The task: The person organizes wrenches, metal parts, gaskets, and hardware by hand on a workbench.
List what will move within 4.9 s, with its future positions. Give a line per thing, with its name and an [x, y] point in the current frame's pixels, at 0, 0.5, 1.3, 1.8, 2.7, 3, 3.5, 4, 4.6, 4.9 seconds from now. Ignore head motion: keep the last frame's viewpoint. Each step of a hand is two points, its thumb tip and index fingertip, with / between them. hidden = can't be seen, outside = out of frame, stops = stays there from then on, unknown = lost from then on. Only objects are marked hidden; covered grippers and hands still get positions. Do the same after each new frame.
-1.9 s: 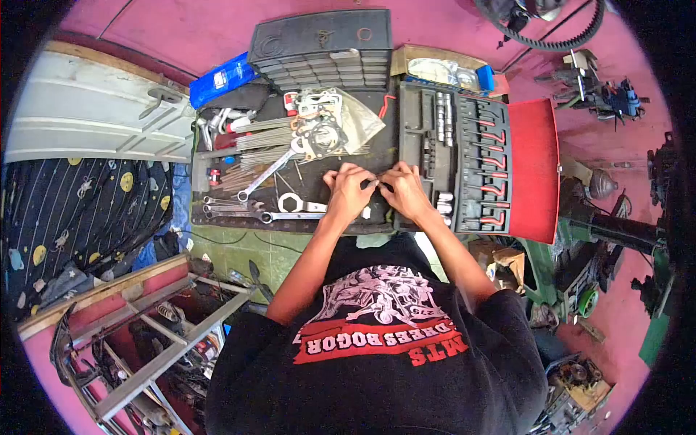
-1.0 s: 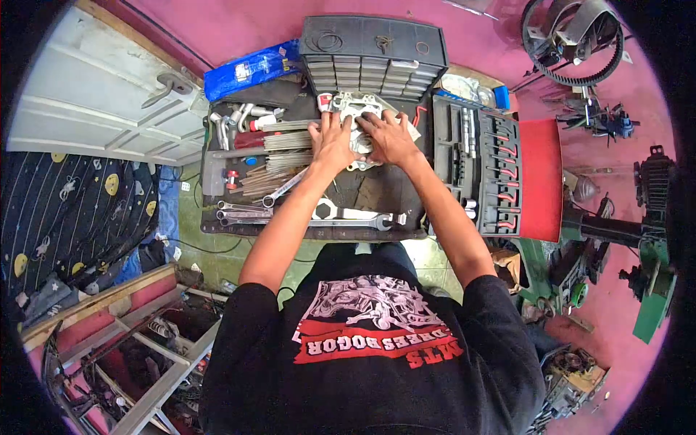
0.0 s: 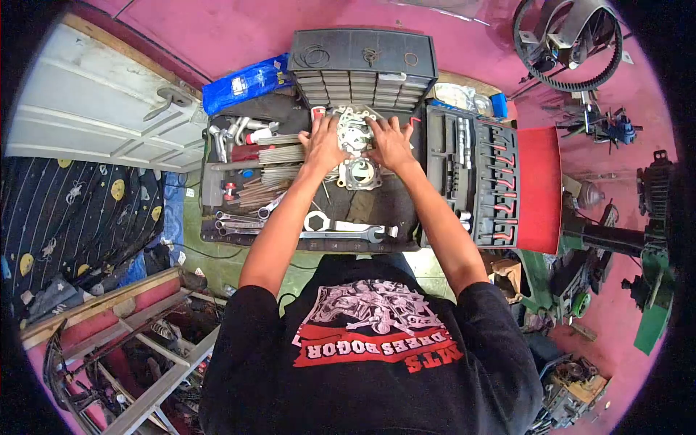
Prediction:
large red hex key: [412, 122] [412, 122] [412, 122] [412, 122] hidden hidden [413, 131] [448, 128] [506, 141] [502, 139]
dark gray metal gasket: [359, 174] [359, 174] [380, 188] [382, 189] hidden hidden hidden hidden [369, 183] [369, 183]
pile of gaskets: [355, 137] [370, 144] [359, 142] stops
left hand: [349, 157]/[333, 116] [369, 168]/[366, 135] [360, 192]/[371, 159] [367, 195]/[376, 162] [400, 139]/[399, 137] [402, 140]/[403, 134] [409, 148]/[406, 141] [441, 136]/[441, 129] [494, 138]/[497, 136] [490, 135]/[492, 136]
right hand: [367, 155]/[368, 118] [387, 171]/[393, 139] [386, 200]/[388, 167] [388, 196]/[390, 169] [414, 126]/[416, 130] [415, 125]/[414, 126] [418, 125]/[416, 121] [464, 131]/[463, 124] [515, 152]/[515, 144] [512, 150]/[510, 142]

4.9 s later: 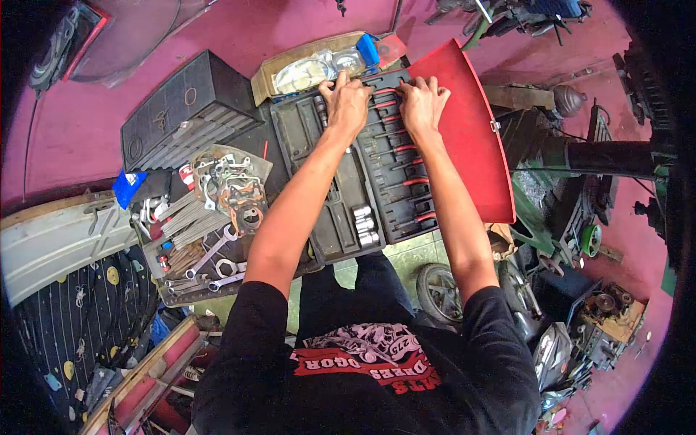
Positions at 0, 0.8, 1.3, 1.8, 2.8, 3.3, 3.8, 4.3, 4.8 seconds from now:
small red hex key: [265, 149] [265, 149] [265, 149] [263, 149] [259, 148] [321, 95] [373, 77] [372, 77] [365, 85]
left hand: [364, 96]/[370, 95] [364, 97]/[368, 95] [363, 101]/[365, 100] [296, 135]/[294, 127] [259, 159]/[257, 154] [310, 110]/[316, 103] [359, 92]/[365, 88] [361, 90]/[365, 89] [359, 104]/[361, 93]
right hand: [407, 98]/[401, 88] [408, 95]/[405, 91] [405, 100]/[405, 94] [313, 127]/[305, 124] [268, 141]/[265, 140] [337, 98]/[329, 92] [385, 84]/[378, 80] [384, 84]/[378, 80] [373, 95]/[372, 83]

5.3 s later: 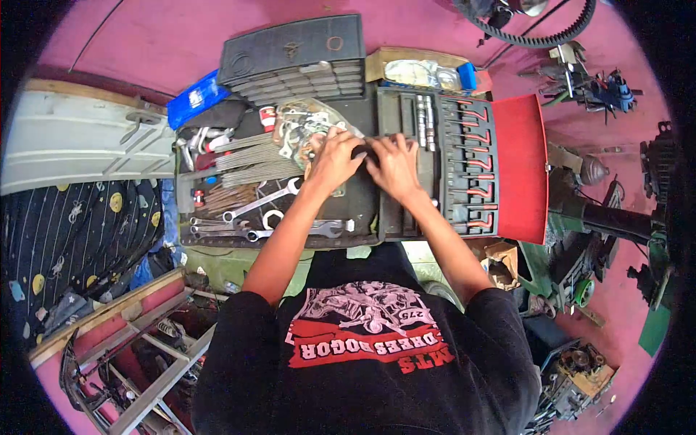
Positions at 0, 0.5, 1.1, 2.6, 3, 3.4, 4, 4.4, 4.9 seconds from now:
dark gray metal gasket: [324, 178] [327, 179] [326, 181] outside hidden hidden hidden hidden outside
left hand: [361, 157]/[361, 143] [313, 195]/[318, 159] [312, 199]/[316, 164] [277, 12]/outside unknown
right hand: [371, 162]/[369, 142] [342, 196]/[338, 162] [342, 200]/[338, 166] [353, 7]/outside unknown

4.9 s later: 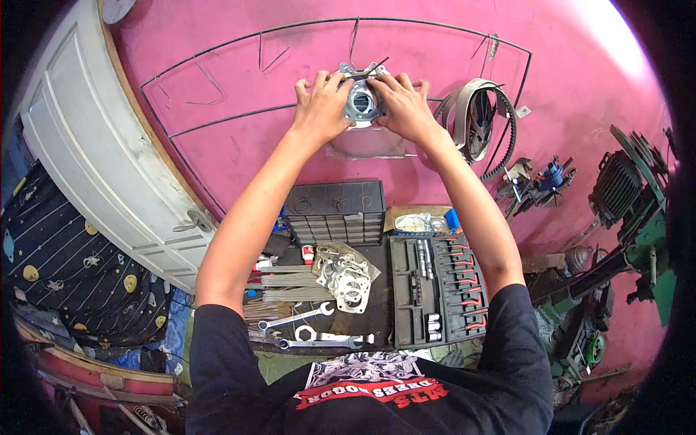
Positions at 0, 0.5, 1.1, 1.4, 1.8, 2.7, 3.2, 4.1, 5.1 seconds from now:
white metal gasket: [352, 294] [352, 294] [352, 294] [352, 294] [352, 294] [352, 294] [349, 292] [349, 279] [354, 282]
left hand: [348, 122]/[351, 83] [350, 127]/[355, 91] [351, 119]/[354, 86] [358, 122]/[356, 88] [359, 158]/[359, 153] [341, 308]/[348, 279] [342, 309]/[348, 279] [342, 289]/[345, 271] [348, 293]/[346, 282]
right hand: [381, 123]/[371, 80] [382, 121]/[367, 85] [381, 120]/[375, 83] [380, 124]/[375, 87] [369, 159]/[369, 149] [358, 311]/[356, 278] [358, 312]/[354, 277] [357, 288]/[356, 275] [359, 294]/[362, 285]

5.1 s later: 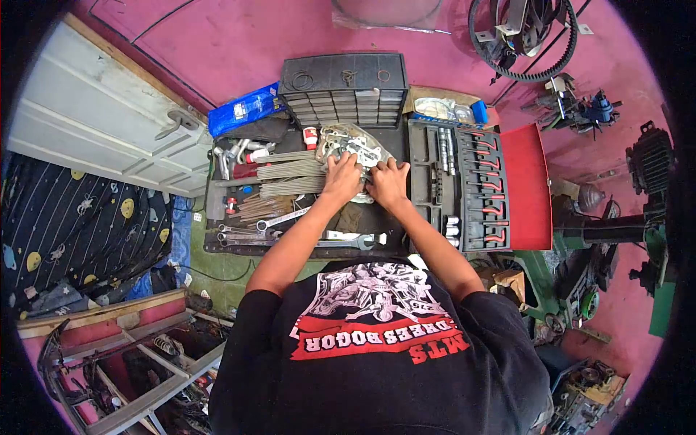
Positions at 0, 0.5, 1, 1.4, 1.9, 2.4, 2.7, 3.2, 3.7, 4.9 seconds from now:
white metal gasket: [365, 172] [373, 133] [412, 29] outside outside outside outside hidden hidden hidden
left hand: [358, 184]/[356, 171] [364, 149]/[366, 131] [395, 43]/[400, 30] outside outside outside outside [380, 150]/[379, 144] [331, 222]/[332, 220] [328, 241]/[330, 234]
right hand: [371, 186]/[374, 175] [381, 143]/[384, 135] [425, 47]/[426, 28] outside outside outside outside [395, 154]/[392, 146] [355, 220]/[353, 208] [352, 216]/[354, 207]

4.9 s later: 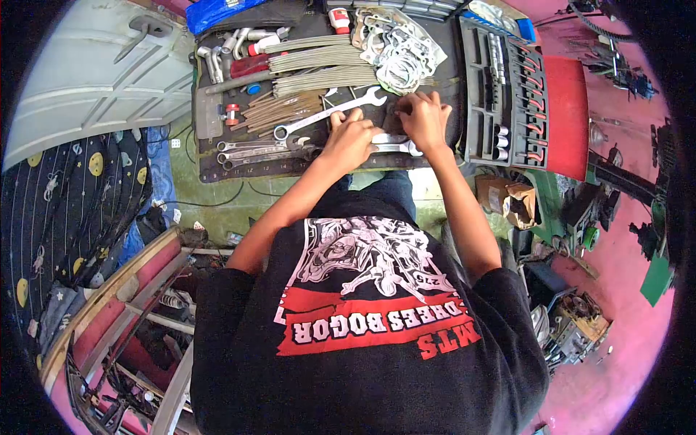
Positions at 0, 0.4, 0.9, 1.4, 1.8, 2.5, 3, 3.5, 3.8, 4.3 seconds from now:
flat wrench with large hexagonal ring: [388, 139] [384, 140] [384, 126] [395, 106] [404, 108] stops
left hand: [374, 146]/[376, 138] [372, 144]/[379, 138] [370, 138]/[378, 129] [382, 115]/[391, 110] [352, 132]/[355, 124] [353, 137]/[351, 129] [353, 136]/[349, 132] [349, 136]/[348, 133] [350, 134]/[352, 129] [360, 135]/[353, 129]
right hand: [401, 115]/[404, 105] [395, 146]/[394, 132] [393, 137]/[391, 121] [418, 105]/[409, 95] [401, 125]/[398, 109] [367, 127]/[354, 114] [371, 121]/[355, 110] [375, 141]/[358, 131] [372, 143]/[356, 135] [380, 120]/[368, 110]

